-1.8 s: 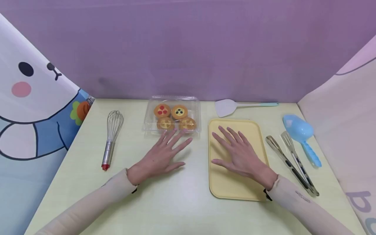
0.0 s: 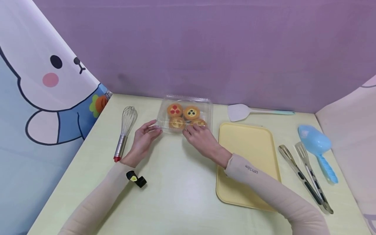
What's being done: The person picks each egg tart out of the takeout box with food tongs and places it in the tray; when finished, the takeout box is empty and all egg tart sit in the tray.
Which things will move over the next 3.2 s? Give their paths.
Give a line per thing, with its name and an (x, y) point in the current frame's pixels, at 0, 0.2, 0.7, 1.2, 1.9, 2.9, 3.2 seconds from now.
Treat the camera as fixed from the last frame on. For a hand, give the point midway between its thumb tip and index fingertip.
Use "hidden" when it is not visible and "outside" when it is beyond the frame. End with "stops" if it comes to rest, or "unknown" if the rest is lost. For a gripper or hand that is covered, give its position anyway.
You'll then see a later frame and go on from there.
clear plastic takeout box: (184, 117) (185, 117) (185, 117) (185, 117) (185, 116) (184, 122) (186, 129)
left hand: (156, 125) (157, 125) (157, 125) (156, 126) (154, 111) (157, 119) (157, 127)
right hand: (188, 131) (187, 131) (186, 130) (186, 129) (198, 112) (214, 98) (217, 95)

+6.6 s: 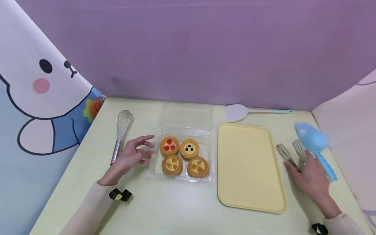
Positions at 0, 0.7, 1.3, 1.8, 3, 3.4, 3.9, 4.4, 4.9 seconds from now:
metal food tongs: (304, 172) (303, 169) (279, 156) (253, 148) (193, 141) (190, 140) (186, 140) stops
right hand: (296, 156) (294, 154) (265, 145) (234, 141) (182, 155) (180, 155) (175, 155) stops

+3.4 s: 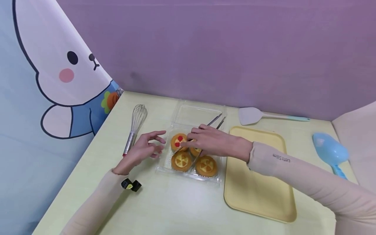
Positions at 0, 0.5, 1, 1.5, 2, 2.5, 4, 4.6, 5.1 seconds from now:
metal food tongs: (201, 139) (196, 138) (197, 139) (198, 138) (215, 134) (263, 123) (271, 122) stops
egg tart with yellow wedge pattern: (181, 161) (181, 161) (181, 162) (180, 160) (193, 151) (231, 133) (242, 130) stops
right hand: (190, 153) (185, 152) (185, 153) (185, 151) (202, 146) (242, 131) (252, 128) stops

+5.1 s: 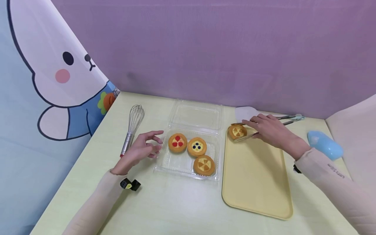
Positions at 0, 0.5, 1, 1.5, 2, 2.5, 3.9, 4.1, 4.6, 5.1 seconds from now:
metal food tongs: (267, 125) (270, 125) (259, 124) (220, 133) (211, 132) (207, 134) (207, 140) (208, 139) (215, 138) (248, 131)
egg tart with red berries: (177, 142) (177, 142) (177, 142) (177, 142) (177, 142) (179, 145) (180, 152) (181, 152) (186, 146) (212, 132)
right hand: (247, 131) (250, 129) (233, 129) (201, 136) (192, 135) (189, 140) (190, 146) (191, 146) (197, 143) (225, 132)

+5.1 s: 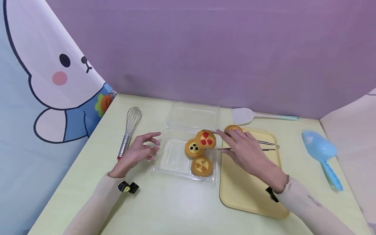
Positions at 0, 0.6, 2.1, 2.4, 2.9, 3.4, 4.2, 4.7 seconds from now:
metal food tongs: (241, 142) (285, 147) (298, 152) (299, 152) (303, 153) (301, 151) (247, 134) (221, 127)
egg tart with red berries: (206, 140) (252, 135) (267, 138) stops
right hand: (218, 142) (264, 141) (279, 146) (279, 146) (282, 145) (276, 144) (226, 137) (210, 134)

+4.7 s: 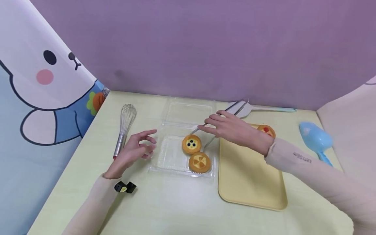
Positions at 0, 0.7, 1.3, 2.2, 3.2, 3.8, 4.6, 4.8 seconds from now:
metal food tongs: (219, 123) (205, 122) (204, 122) (208, 124) (253, 124) (271, 142) (266, 150) (266, 151)
egg tart with blueberries: (192, 145) (192, 145) (190, 144) (188, 141) (219, 130) (235, 144) (231, 154) (231, 154)
right hand: (208, 131) (195, 129) (195, 129) (197, 134) (232, 130) (249, 144) (244, 153) (243, 153)

